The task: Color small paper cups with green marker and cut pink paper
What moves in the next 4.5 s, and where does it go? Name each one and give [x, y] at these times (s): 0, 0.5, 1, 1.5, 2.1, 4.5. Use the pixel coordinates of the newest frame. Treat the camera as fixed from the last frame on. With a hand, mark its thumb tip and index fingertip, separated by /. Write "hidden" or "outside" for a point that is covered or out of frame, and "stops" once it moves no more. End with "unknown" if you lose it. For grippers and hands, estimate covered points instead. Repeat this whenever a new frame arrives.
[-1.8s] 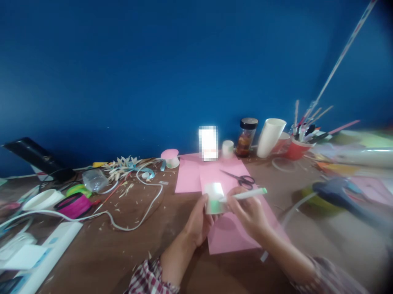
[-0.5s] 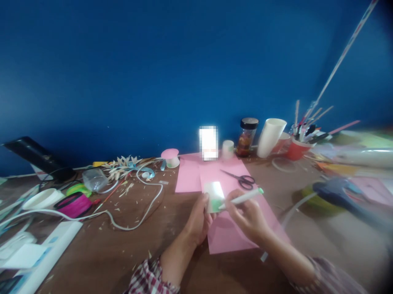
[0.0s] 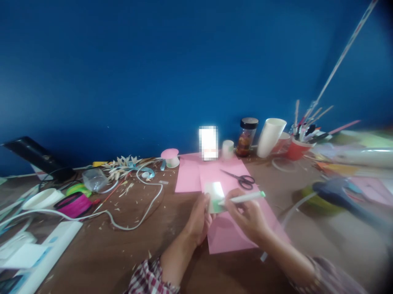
left hand: [210, 193]/[215, 191] [209, 192]/[216, 192] [211, 193]/[216, 193] [206, 192]/[218, 193] [205, 190]/[218, 192] [204, 190]/[207, 193]

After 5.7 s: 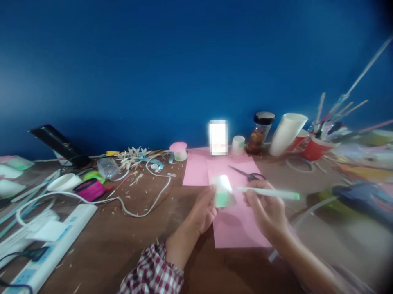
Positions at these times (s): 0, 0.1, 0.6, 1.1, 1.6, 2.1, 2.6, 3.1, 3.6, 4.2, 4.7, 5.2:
small paper cup with green coloring: [223, 191] [224, 190] [224, 192] [224, 192] [223, 193] [222, 192] [222, 193] [223, 193] [224, 194] [225, 195] [227, 197] [228, 198]

